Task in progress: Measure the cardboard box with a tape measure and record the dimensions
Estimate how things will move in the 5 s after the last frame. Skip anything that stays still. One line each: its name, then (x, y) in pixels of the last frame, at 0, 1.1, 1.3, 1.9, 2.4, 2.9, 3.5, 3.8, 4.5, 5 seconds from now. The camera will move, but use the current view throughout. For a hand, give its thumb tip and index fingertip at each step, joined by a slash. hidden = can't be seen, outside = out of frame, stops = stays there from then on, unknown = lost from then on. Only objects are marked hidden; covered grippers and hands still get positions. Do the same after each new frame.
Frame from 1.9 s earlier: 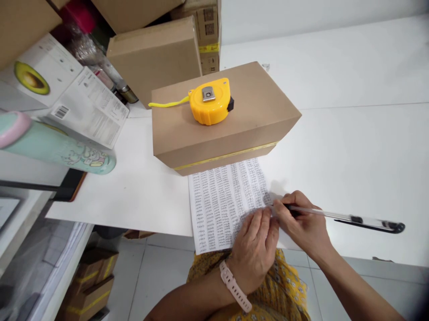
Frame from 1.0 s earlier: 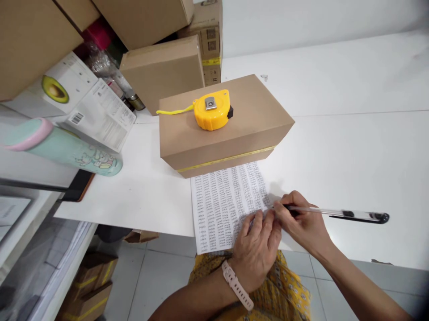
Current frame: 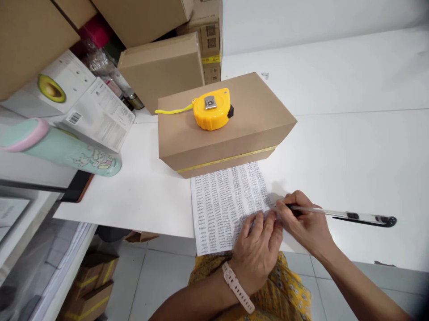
clear and black pen: (337, 214) (336, 213) (336, 213) (305, 202) (296, 205) stops
left hand: (277, 238)/(280, 220) (277, 238)/(280, 220) (278, 238)/(280, 220) (277, 241)/(278, 221) (283, 258)/(283, 229) (202, 195)/(192, 169) (217, 125)/(193, 79) (214, 124)/(203, 96) (216, 125)/(198, 93) (220, 128)/(203, 101)
right hand: (277, 202)/(286, 211) (278, 201)/(287, 211) (278, 201)/(287, 210) (306, 188)/(290, 175) (314, 184)/(298, 166) (306, 182)/(295, 170) (305, 180)/(296, 170) stops

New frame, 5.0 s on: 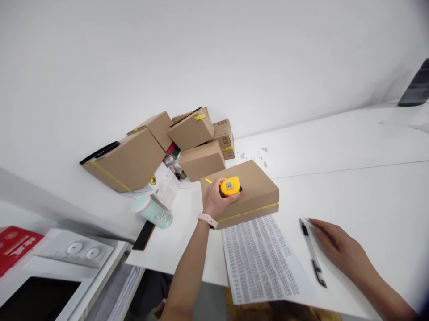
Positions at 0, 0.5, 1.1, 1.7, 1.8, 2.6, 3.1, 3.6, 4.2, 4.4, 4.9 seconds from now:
yellow tape measure: (231, 186) (257, 255) (203, 213) (191, 197) (191, 197) (191, 198) (190, 197) (190, 197) (189, 199) (189, 200) (233, 258)
left hand: (238, 195)/(228, 182) (254, 279)/(254, 237) (196, 213)/(203, 212) (186, 187)/(192, 190) (186, 187)/(191, 190) (186, 189)/(193, 194) (186, 189)/(193, 193) (186, 189)/(194, 194) (184, 190)/(192, 194) (185, 192)/(190, 195) (234, 271)/(239, 245)
right hand: (316, 231)/(310, 223) (313, 236)/(302, 235) (276, 174)/(279, 180) (263, 170)/(265, 176) (261, 172)/(264, 177) (257, 174)/(267, 180) (258, 174)/(267, 180) unknown

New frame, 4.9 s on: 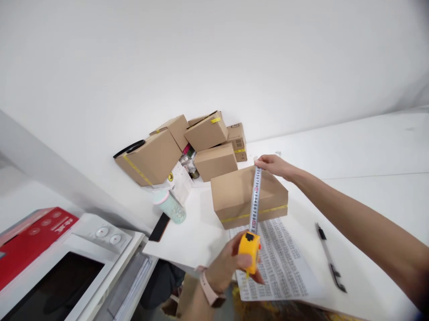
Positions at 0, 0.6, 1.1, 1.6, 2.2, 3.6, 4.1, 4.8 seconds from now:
yellow tape measure: (249, 251) (267, 218) (266, 217) (267, 220) (212, 231) (284, 234) (288, 226) (279, 226)
left hand: (252, 259)/(255, 239) (267, 211)/(271, 212) (264, 209)/(268, 211) (272, 214)/(268, 212) (214, 230)/(208, 221) (288, 226)/(283, 226) (296, 220)/(285, 216) (284, 221)/(275, 214)
right hand: (253, 161)/(259, 166) (239, 166)/(241, 171) (239, 168)/(241, 172) (239, 162)/(241, 168) (294, 191)/(282, 191) (243, 172)/(246, 177) (244, 173)/(247, 177) (246, 159)/(246, 169)

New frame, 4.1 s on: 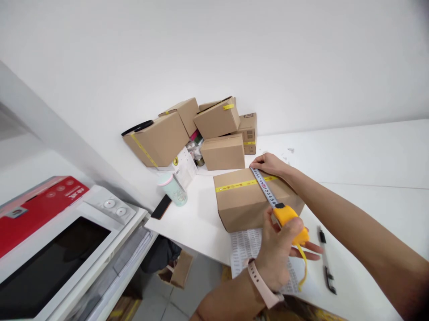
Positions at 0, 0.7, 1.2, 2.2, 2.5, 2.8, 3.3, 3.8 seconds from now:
yellow tape measure: (290, 224) (281, 222) (204, 210) (224, 218) (255, 256) (254, 219) (253, 188) (265, 179)
left hand: (301, 219)/(288, 214) (289, 218)/(279, 211) (201, 203)/(205, 203) (232, 231)/(219, 199) (266, 288)/(264, 236) (262, 237)/(257, 205) (257, 199)/(253, 178) (268, 190)/(265, 169)
right hand: (251, 166)/(253, 170) (255, 151)/(253, 161) (297, 163)/(285, 180) (314, 190)/(308, 184) (316, 195)/(303, 189) (286, 196)/(277, 194) (304, 190)/(301, 185) (317, 244)/(328, 242)

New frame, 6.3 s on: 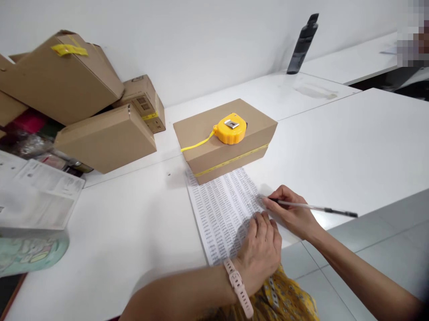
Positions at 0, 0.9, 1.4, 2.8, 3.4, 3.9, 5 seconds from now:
clear and black pen: (310, 207) (307, 201) (307, 201) (310, 193) (308, 199) (310, 201) (312, 198)
right hand: (263, 200)/(272, 203) (265, 200)/(275, 208) (265, 200)/(277, 209) (268, 197)/(280, 206) stops

